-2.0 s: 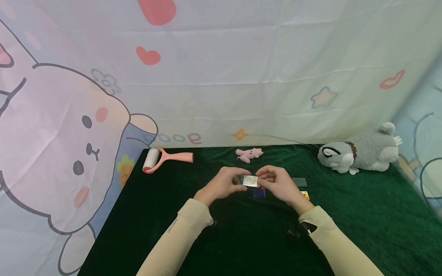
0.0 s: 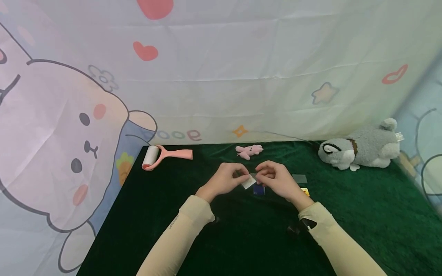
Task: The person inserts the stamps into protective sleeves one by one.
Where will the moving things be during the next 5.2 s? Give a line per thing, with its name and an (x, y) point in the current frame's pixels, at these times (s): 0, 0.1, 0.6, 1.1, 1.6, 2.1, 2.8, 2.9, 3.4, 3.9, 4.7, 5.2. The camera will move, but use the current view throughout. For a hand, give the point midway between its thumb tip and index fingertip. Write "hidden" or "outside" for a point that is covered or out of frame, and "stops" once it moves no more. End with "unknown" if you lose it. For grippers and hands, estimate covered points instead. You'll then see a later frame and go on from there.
white stamp: (249, 182) (248, 181) (242, 175) (239, 180) (238, 183) (238, 185) stops
clear protective sleeve: (249, 181) (248, 180) (242, 175) (240, 180) (238, 183) (238, 185) stops
left hand: (246, 175) (245, 174) (238, 169) (234, 172) (233, 177) (232, 179) (233, 179) (233, 179) (236, 172) (242, 170) (247, 172) (250, 172)
right hand: (253, 170) (253, 170) (255, 170) (256, 170) (255, 171) (255, 171) (256, 171) (255, 171) (257, 172) (257, 175) (256, 180) (257, 181)

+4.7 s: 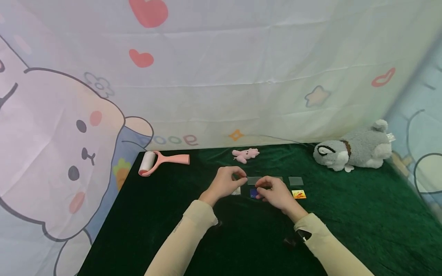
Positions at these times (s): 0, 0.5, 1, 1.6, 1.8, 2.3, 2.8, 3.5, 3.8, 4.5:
dark blue stamp: (254, 193) (254, 193) (254, 193) (254, 193) (254, 193) (256, 193) (255, 193) (259, 188) (259, 185) (260, 180)
right hand: (253, 183) (254, 184) (254, 185) (254, 186) (254, 186) (254, 186) (253, 187) (255, 183) (257, 179) (259, 174)

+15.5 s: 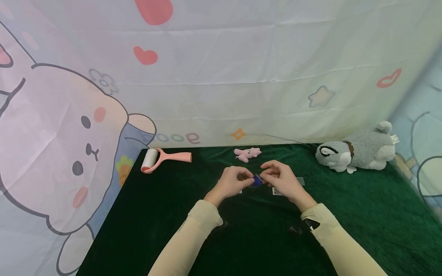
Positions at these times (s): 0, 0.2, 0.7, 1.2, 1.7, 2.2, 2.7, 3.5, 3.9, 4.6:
dark blue stamp: (257, 181) (256, 179) (254, 182) (253, 185) (252, 186) (253, 188) (254, 190) (254, 190) hidden hidden
clear protective sleeve: (257, 181) (256, 179) (254, 182) (253, 185) (252, 186) (253, 188) (254, 190) (254, 190) hidden hidden
left hand: (250, 177) (249, 175) (248, 178) (248, 181) (247, 182) (248, 179) (251, 175) (259, 175) (264, 174) (269, 174)
right hand: (257, 168) (260, 168) (262, 167) (262, 168) (261, 168) (263, 169) (270, 171) (279, 181) (279, 181) (278, 185)

